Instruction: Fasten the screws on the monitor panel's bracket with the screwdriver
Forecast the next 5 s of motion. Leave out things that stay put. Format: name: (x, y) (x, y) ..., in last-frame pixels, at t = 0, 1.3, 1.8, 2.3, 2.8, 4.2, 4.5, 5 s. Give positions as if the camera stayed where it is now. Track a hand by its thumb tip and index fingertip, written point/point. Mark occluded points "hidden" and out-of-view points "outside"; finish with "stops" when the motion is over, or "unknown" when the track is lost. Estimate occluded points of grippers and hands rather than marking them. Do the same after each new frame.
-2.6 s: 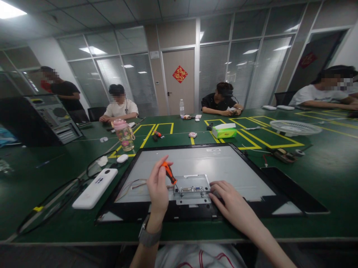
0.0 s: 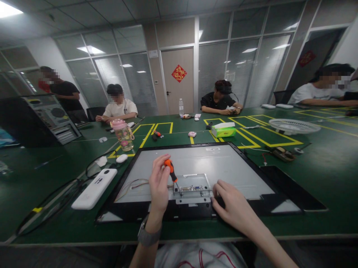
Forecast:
orange and black screwdriver: (173, 176) (174, 176) (171, 176) (173, 175) (172, 177) (177, 173) (187, 175) (192, 176)
left hand: (168, 166)/(169, 158) (169, 165)/(172, 159) (165, 164)/(168, 162) (166, 164)/(172, 159) (169, 164)/(165, 162) (180, 169)/(177, 157) (186, 170)/(179, 157) (192, 171)/(186, 159)
right hand: (215, 196)/(215, 199) (211, 194)/(206, 181) (206, 180)/(198, 168) stops

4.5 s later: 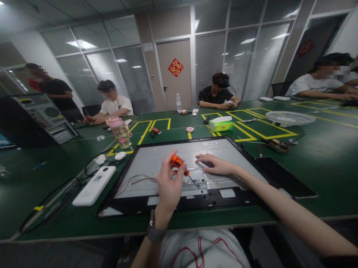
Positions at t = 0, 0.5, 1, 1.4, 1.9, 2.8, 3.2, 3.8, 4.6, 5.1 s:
orange and black screwdriver: (184, 170) (188, 170) (190, 169) (195, 170) (191, 169) stops
left hand: (183, 164)/(176, 153) (188, 165)/(183, 154) (190, 165)/(189, 154) (197, 159)/(199, 157) (188, 157)/(193, 151) (183, 157)/(188, 154) (184, 157)/(189, 155) (184, 158)/(189, 154) (185, 158)/(189, 153) (181, 157)/(187, 149)

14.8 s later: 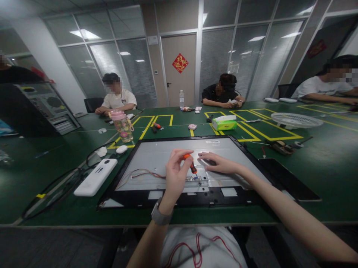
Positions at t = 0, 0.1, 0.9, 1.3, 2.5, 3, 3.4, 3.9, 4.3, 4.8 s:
left hand: (191, 156)/(193, 152) (192, 156)/(192, 153) (186, 155)/(194, 149) (185, 156)/(193, 153) (186, 155)/(193, 149) (186, 155)/(192, 148) (186, 157)/(190, 146) (191, 157)/(194, 148) stops

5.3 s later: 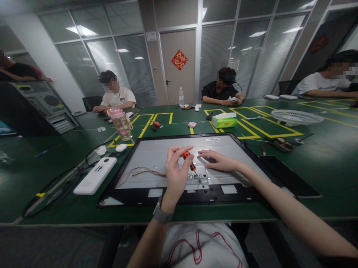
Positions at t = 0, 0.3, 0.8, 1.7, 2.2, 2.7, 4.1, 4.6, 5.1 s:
left hand: (191, 154)/(192, 147) (190, 154)/(194, 149) (190, 155)/(194, 150) (192, 155)/(191, 146) (187, 153)/(190, 146) (183, 152)/(190, 145) (186, 152)/(190, 150) (186, 151)/(188, 146) (183, 150)/(188, 145)

